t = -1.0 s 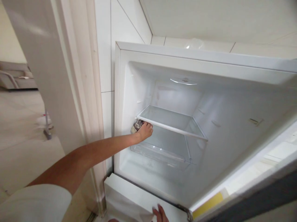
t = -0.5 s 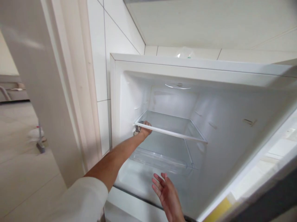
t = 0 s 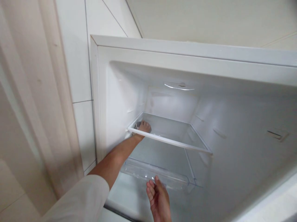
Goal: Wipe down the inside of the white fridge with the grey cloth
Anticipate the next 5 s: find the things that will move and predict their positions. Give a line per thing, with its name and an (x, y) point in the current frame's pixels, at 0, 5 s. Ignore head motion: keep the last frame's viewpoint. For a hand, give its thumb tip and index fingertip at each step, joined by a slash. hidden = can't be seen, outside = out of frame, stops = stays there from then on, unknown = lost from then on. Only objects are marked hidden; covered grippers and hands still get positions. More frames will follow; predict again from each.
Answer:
grey cloth: (139, 126) (127, 166)
left hand: (149, 130)/(149, 127) (120, 166)/(118, 159)
right hand: (156, 177)/(154, 178) (154, 202)/(155, 196)

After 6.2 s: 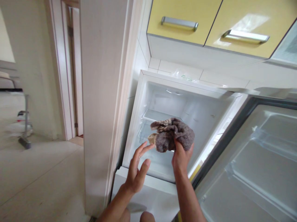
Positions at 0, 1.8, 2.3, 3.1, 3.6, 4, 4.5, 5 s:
grey cloth: (173, 134) hidden hidden (157, 129) (148, 103) (151, 96) (150, 105) (148, 113)
left hand: (146, 158)/(146, 143) (137, 126)/(131, 119) stops

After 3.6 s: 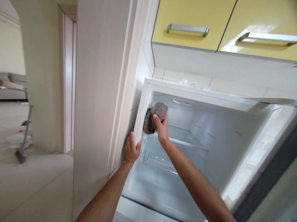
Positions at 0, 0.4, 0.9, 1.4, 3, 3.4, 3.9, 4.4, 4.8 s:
grey cloth: (154, 116) (156, 107) (155, 117) (153, 125) (188, 134) (177, 133) (170, 134) stops
right hand: (155, 115)/(161, 109) (156, 102)/(161, 100) (154, 114)/(158, 111) (152, 127)/(151, 122) (183, 131)/(183, 131) (169, 132)/(168, 129) (161, 136)/(162, 126) stops

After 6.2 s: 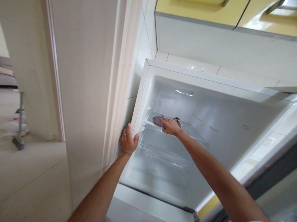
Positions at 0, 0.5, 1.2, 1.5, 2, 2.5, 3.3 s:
grey cloth: (166, 123) (167, 124) (176, 122) (185, 124) (187, 124) (192, 115) hidden
right hand: (164, 129)/(158, 119) (163, 129)/(159, 118) (168, 122)/(170, 117) (175, 122)/(177, 118) (176, 122)/(179, 118) (189, 112)/(192, 111) unknown

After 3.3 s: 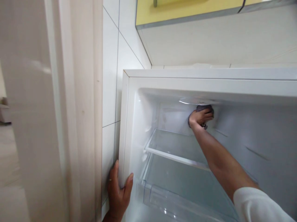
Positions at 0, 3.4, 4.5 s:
left hand: (129, 174)/(116, 162) (132, 171)/(123, 160) unknown

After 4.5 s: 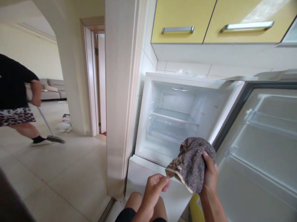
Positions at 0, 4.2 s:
grey cloth: (193, 162) (123, 211)
white fridge door: (262, 154) (180, 109)
left hand: (168, 177)/(169, 182) (108, 214)/(109, 194)
right hand: (203, 152)/(202, 151) (160, 167)/(152, 156)

